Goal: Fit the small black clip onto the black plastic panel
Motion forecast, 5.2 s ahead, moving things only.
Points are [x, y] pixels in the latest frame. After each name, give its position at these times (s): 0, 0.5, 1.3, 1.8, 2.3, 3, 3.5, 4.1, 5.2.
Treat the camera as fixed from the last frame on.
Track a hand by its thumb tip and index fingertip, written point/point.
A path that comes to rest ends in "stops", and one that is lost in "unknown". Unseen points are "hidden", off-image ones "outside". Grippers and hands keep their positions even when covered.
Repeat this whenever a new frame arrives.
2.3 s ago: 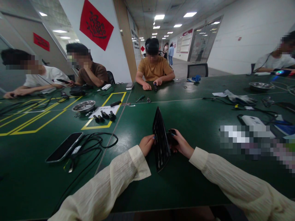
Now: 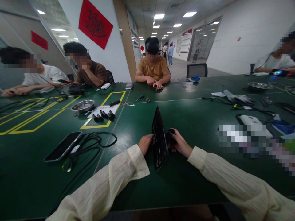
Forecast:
right hand: [170, 134]/[168, 130] [171, 134]/[168, 131] [171, 134]/[168, 130] [170, 134]/[168, 130] [171, 134]/[168, 131] [171, 134]/[169, 131] [171, 133]/[168, 130] [169, 138]/[170, 125] [168, 138]/[175, 122]

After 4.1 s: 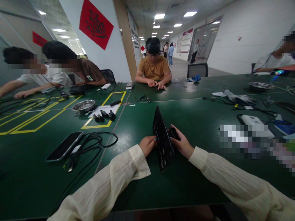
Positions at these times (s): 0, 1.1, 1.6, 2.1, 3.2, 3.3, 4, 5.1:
black plastic panel: [163, 139] [158, 139] [153, 141] [153, 141] [152, 145] [153, 147] [152, 146] [169, 124]
small black clip: [173, 134] [173, 133] [166, 131] [166, 131] [156, 130] [155, 131] [152, 134] [172, 114]
right hand: [170, 138]/[171, 125] [169, 138]/[176, 122] [163, 137]/[166, 121] [163, 138]/[167, 121] [155, 140]/[152, 122] [154, 141]/[151, 123] [136, 180]/[129, 159] [159, 139]/[157, 130]

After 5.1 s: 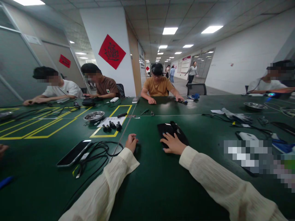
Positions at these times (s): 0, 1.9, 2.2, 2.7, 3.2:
black plastic panel: [172, 136] [215, 127] [214, 127] [212, 126] [219, 130]
small black clip: [175, 127] [208, 120] [206, 119] [203, 118] [200, 116]
left hand: [136, 139]/[136, 136] [141, 146]/[146, 146] [142, 145]/[146, 146] stops
right hand: [163, 150]/[161, 142] [203, 124]/[205, 122] [211, 120]/[214, 115] [213, 120]/[215, 118] [200, 121]/[198, 118]

